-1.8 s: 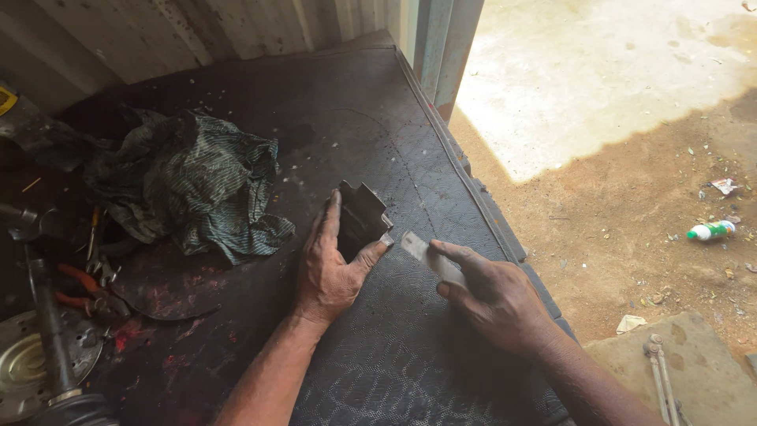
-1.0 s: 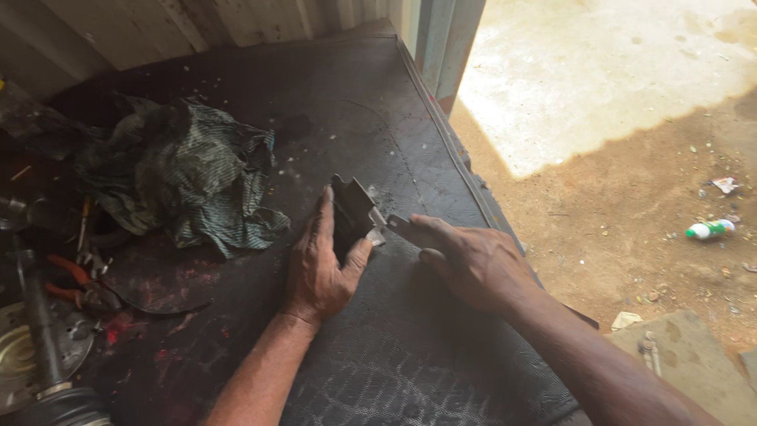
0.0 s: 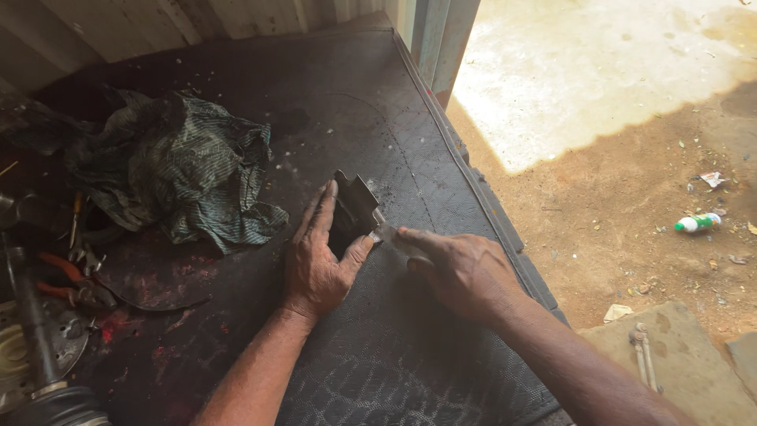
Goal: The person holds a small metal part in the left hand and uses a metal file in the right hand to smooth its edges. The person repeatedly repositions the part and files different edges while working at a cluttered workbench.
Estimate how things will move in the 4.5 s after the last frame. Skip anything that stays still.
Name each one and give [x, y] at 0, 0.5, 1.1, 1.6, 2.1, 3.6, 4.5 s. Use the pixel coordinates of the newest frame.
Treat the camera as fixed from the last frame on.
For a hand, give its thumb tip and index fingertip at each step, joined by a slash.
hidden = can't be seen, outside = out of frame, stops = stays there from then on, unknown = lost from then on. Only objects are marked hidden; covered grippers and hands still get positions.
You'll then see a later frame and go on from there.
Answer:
long flat metal file: [395, 239] [393, 242] [397, 248] [378, 229] [376, 237] [372, 210] [543, 242]
small dark metal part: [356, 207] [355, 207] [354, 205] [353, 205] [353, 205] [352, 202] [363, 238]
left hand: [371, 238]/[329, 181] [368, 236]/[327, 181] [370, 237]/[327, 181] [374, 235]/[325, 182] [372, 236]/[325, 181] [369, 232]/[327, 179] [378, 265]/[333, 213]
right hand: [408, 262]/[395, 233] [405, 263]/[397, 229] [401, 267]/[392, 240] [397, 245]/[389, 238] [396, 243]/[391, 241] [397, 228]/[380, 208] [434, 266]/[418, 247]

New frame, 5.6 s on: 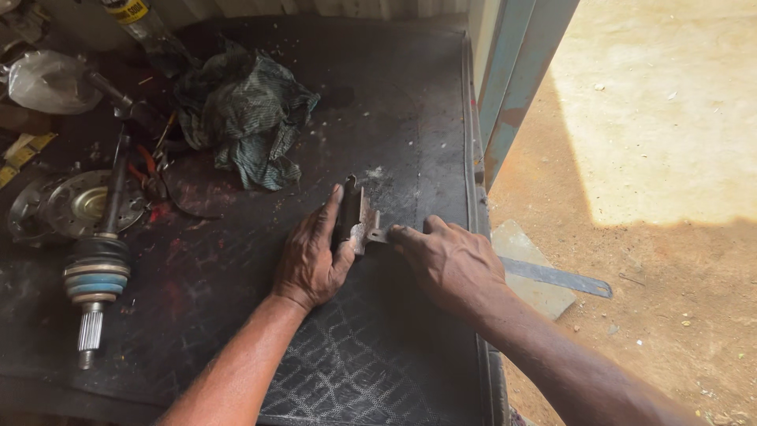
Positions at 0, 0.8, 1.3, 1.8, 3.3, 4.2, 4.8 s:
long flat metal file: [515, 267] [530, 289] [522, 276] [514, 257] [521, 261] [520, 248] [533, 256]
small dark metal part: [356, 215] [370, 213] [371, 206] stops
left hand: [350, 241]/[333, 186] [367, 238]/[349, 181] stops
right hand: [397, 245]/[393, 228] [418, 248]/[419, 233] [417, 233]/[417, 231] [403, 233]/[401, 228] [415, 230]/[408, 235] [410, 225]/[414, 237] [427, 231]/[435, 246]

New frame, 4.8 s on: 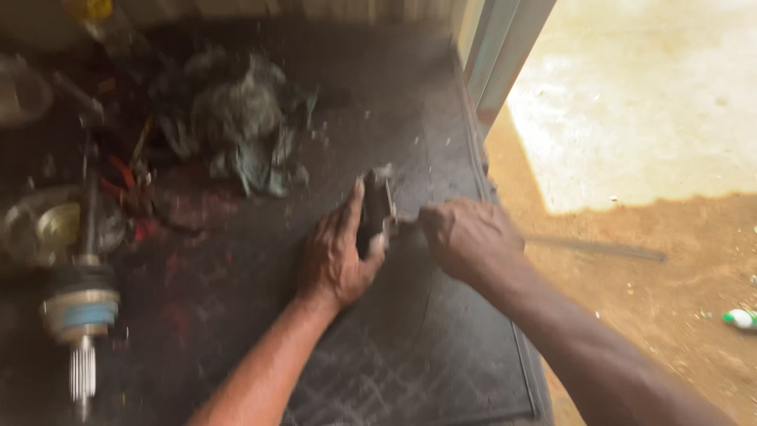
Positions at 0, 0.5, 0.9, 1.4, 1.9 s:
long flat metal file: [535, 239] [413, 239] [418, 240] [394, 216] [400, 226]
left hand: [378, 237]/[355, 180] [390, 252]/[353, 182] [384, 236]/[355, 181] stops
right hand: [432, 225]/[438, 239] [441, 262]/[428, 234] [428, 254]/[415, 235] [414, 242]/[401, 225] [416, 235]/[407, 228]

